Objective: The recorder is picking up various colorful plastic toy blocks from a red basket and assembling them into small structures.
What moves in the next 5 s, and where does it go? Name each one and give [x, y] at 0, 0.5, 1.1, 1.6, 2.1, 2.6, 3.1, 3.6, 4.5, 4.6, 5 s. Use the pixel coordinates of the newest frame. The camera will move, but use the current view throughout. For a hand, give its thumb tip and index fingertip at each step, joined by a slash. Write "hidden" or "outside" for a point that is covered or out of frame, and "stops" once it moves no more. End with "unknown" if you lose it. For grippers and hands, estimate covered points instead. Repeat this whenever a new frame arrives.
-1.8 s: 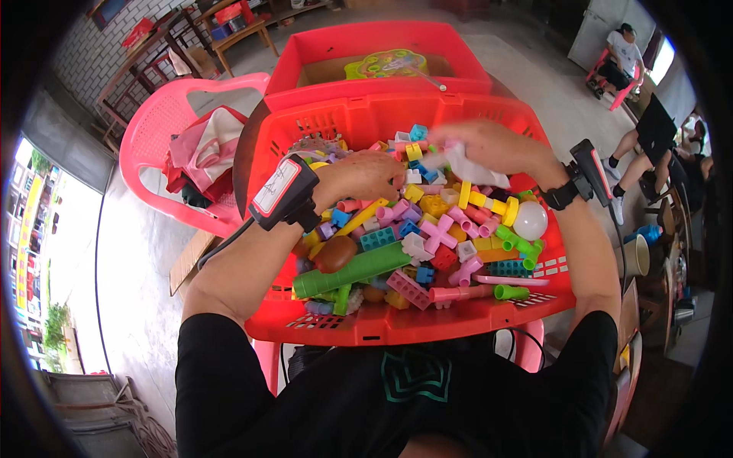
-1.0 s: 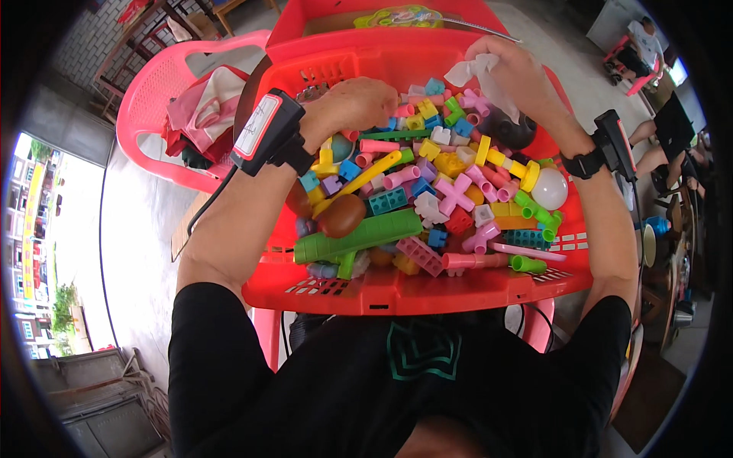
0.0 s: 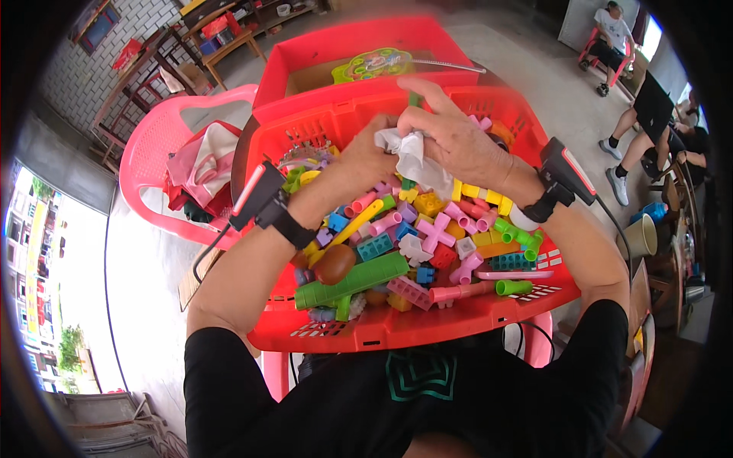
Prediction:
white wipe cloth: [415, 158] [463, 79] [459, 87] [480, 81] [456, 92] [426, 162] [426, 141] [448, 122] [437, 119] [433, 124] hidden
long dark green studded plate: [411, 140] [427, 130] [421, 137] [420, 120] [424, 120] [378, 95] [366, 95] [381, 105] [408, 137] [407, 140] [403, 128]
left hand: [417, 157]/[411, 132] [416, 152]/[429, 127] [406, 149]/[427, 132] [403, 131]/[419, 122] [413, 126]/[427, 120] [377, 100]/[380, 98] [372, 94]/[371, 93] [389, 109]/[395, 101] [390, 109]/[423, 140] [391, 110]/[421, 144] [388, 111]/[408, 124]
right hand: [416, 138]/[413, 126] [461, 67]/[456, 67] [455, 75]/[432, 68] [480, 63]/[462, 50] [453, 78]/[449, 68] [415, 142]/[413, 136] [425, 118]/[428, 105] [446, 105]/[439, 90] [448, 114]/[442, 102] [447, 119]/[437, 108] [416, 181]/[413, 172]

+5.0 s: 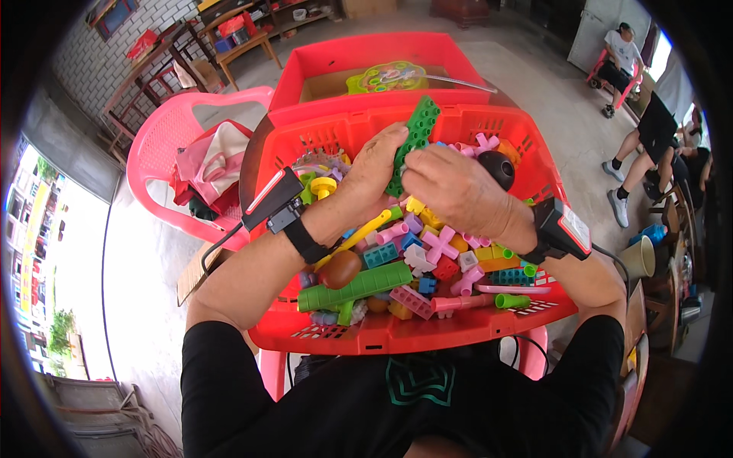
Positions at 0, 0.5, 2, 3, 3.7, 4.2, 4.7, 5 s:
white wipe cloth: hidden hidden [487, 110] [462, 154] [455, 159] [450, 166] [444, 170] [452, 156]
long dark green studded plate: [413, 143] [413, 139] [434, 82] hidden hidden hidden hidden hidden
long orange building block: [499, 262] [499, 262] [499, 262] [499, 262] [499, 262] [499, 262] [499, 262] [486, 255]
left hand: [401, 126]/[419, 140] [398, 123]/[420, 131] [389, 115]/[378, 100] [419, 226]/[437, 207] [371, 169]/[395, 148] [432, 293]/[482, 269] [482, 266]/[502, 233] [462, 256]/[489, 225]
right hand: [423, 195]/[421, 186] [405, 229]/[402, 221] [483, 100]/[471, 83] [467, 140]/[456, 132] [457, 146]/[445, 137] [452, 156]/[442, 145] [441, 162]/[437, 153] [457, 145]/[444, 141]

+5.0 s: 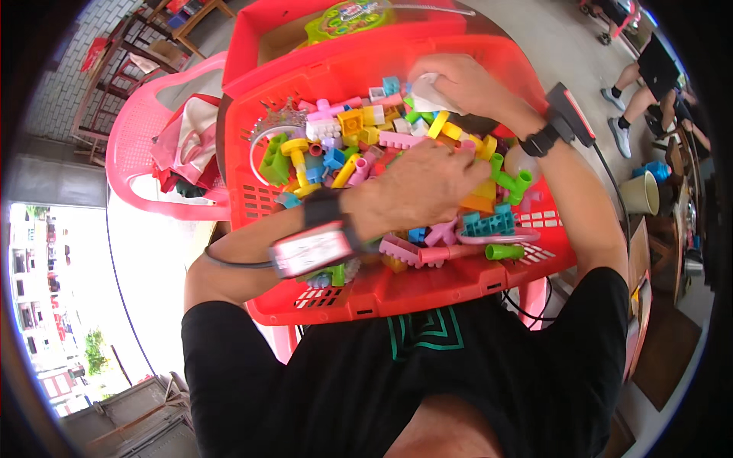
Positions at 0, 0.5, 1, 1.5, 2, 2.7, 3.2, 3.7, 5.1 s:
white wipe cloth: [429, 94] [436, 104] [439, 117] [453, 107] [442, 126] [454, 135] [457, 119] [452, 146] [449, 137]
long orange building block: [475, 202] [397, 143] [395, 156] [373, 132] [370, 112] [373, 101] [352, 85] [398, 91] [359, 79]
lime green branched pipe piece: [510, 181] [402, 103] [412, 138] [415, 88] [414, 122] [423, 131] [412, 142] stops
left hand: [450, 203]/[477, 169] [380, 142]/[399, 88] [386, 144]/[409, 97] [374, 125]/[372, 41] [387, 102]/[371, 49] [391, 99]/[403, 87] [350, 68]/[369, 71] [391, 97]/[393, 96] [386, 99]/[382, 76]
right hand: [433, 81]/[418, 78] [418, 93]/[411, 90] [432, 127]/[415, 100] [422, 66]/[414, 73] [397, 95]/[405, 88] [401, 100]/[400, 91] [408, 79]/[408, 59] [395, 124]/[393, 115] [395, 108]/[399, 102]

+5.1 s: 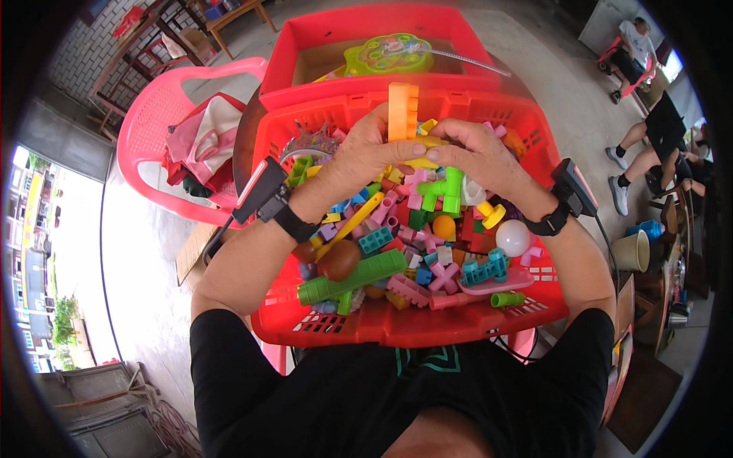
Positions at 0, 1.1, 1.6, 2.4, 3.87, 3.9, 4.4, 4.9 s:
white wipe cloth: [472, 190] [452, 153] [479, 191] [496, 155] [453, 176] [452, 176] [452, 178] [446, 163]
long orange building block: [401, 120] [396, 126] [407, 137] [361, 102] [421, 139] [420, 139] [416, 146] [374, 112]
small yellow building block: hidden hidden [429, 163] [473, 125] [450, 139] [450, 139] [440, 139] [385, 81]
left hand: [423, 145]/[421, 121] [422, 146]/[416, 121] [424, 138]/[429, 131] [373, 103]/[376, 86] [434, 163]/[410, 133] [434, 165]/[410, 135] [437, 165]/[409, 140] [383, 95]/[381, 82]
right hand: [429, 155]/[431, 149] [427, 171]/[438, 136] [431, 167]/[441, 153] [477, 137]/[473, 114] [450, 156]/[451, 133] [450, 156]/[451, 133] [439, 152]/[442, 134] [441, 164]/[431, 130]

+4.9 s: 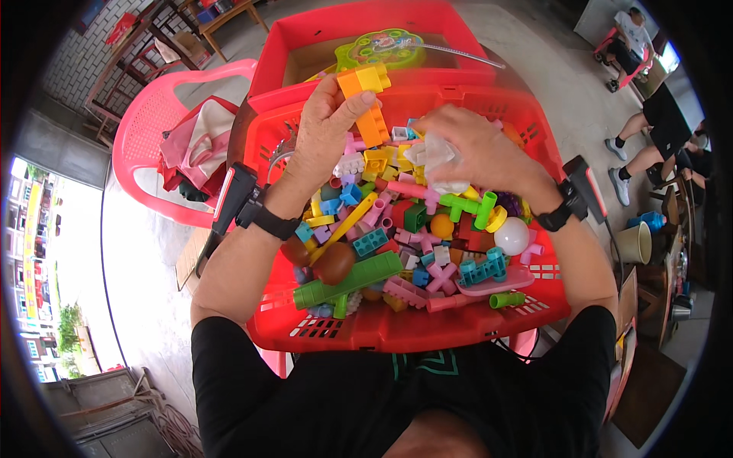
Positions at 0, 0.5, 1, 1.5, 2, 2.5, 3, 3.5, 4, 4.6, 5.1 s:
white wipe cloth: [440, 160] [443, 251] [439, 268] stops
long orange building block: [363, 110] [374, 114] [372, 119] [382, 128] [398, 117] [408, 144] [410, 138] [407, 142] [368, 103] [371, 110] [386, 117]
small yellow building block: [373, 78] [387, 85] [384, 88] [393, 98] [394, 86] [407, 115] [409, 105] [408, 108] [357, 66] [365, 79] [389, 89]
small yellow building block: hidden [424, 130] [438, 128] [451, 126] [457, 93] [438, 116] [432, 123] [427, 132] [386, 87] [386, 99] [410, 111]
left hand: [372, 92]/[370, 78] [379, 97]/[380, 84] [369, 91]/[381, 90] [383, 112]/[386, 98] [391, 112]/[390, 85] [427, 155]/[416, 106] [420, 149]/[408, 113] [424, 153]/[406, 116] [382, 104]/[367, 74] [376, 104]/[374, 79] [397, 118]/[392, 86]
right hand: [436, 162]/[424, 127] [452, 262]/[434, 253] [446, 144]/[416, 119] [459, 137]/[447, 111] [463, 114]/[459, 76] [445, 137]/[452, 97] [443, 136]/[445, 109] [438, 144]/[441, 127] [434, 140]/[424, 109] [429, 153]/[424, 146] [437, 134]/[432, 114]

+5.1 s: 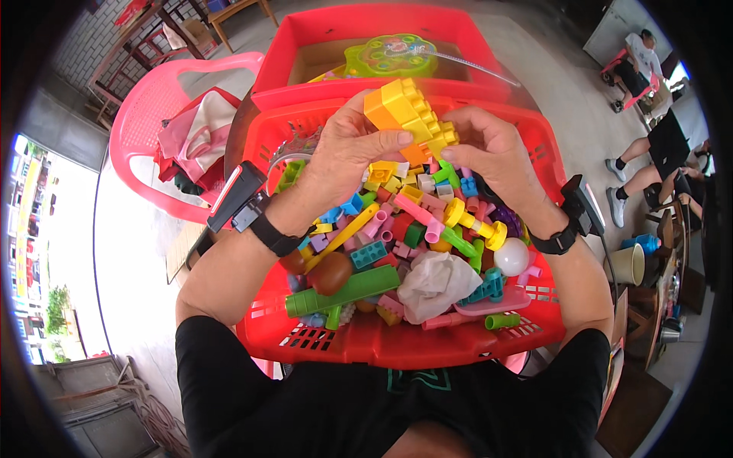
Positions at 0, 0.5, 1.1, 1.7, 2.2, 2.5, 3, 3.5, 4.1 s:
long orange building block: [396, 128] [397, 127] [400, 122] [367, 88] [362, 97] [362, 99] [371, 110] [387, 127] [404, 150]
small yellow building block: [402, 100] [421, 102] [430, 100] [392, 70] [383, 70] [381, 68] [392, 84] [404, 105] [425, 124]
small yellow building block: [423, 125] [428, 130] [434, 133] [388, 102] [389, 97] [389, 98] [392, 112] [410, 132] [426, 157]
small yellow building block: [443, 140] [432, 153] [431, 156] [383, 125] [392, 124] [392, 124] [392, 136] [414, 153] [425, 181]
small yellow building block: hidden hidden hidden hidden hidden hidden [425, 169] [467, 118] [452, 124]
left hand: [408, 131]/[404, 96] [420, 128]/[415, 101] [420, 129]/[422, 102] [385, 83]/[390, 72] [368, 81]/[379, 68] [361, 79]/[377, 71] [380, 94]/[387, 81] [393, 120]/[399, 100] [416, 134]/[418, 114]
right hand: [446, 150]/[442, 128] [434, 164]/[435, 142] [429, 166]/[431, 146] [410, 185]/[400, 158] [409, 195]/[409, 171] [435, 167]/[431, 149] [434, 182]/[423, 158] [472, 128]/[465, 109] [463, 135]/[456, 109]

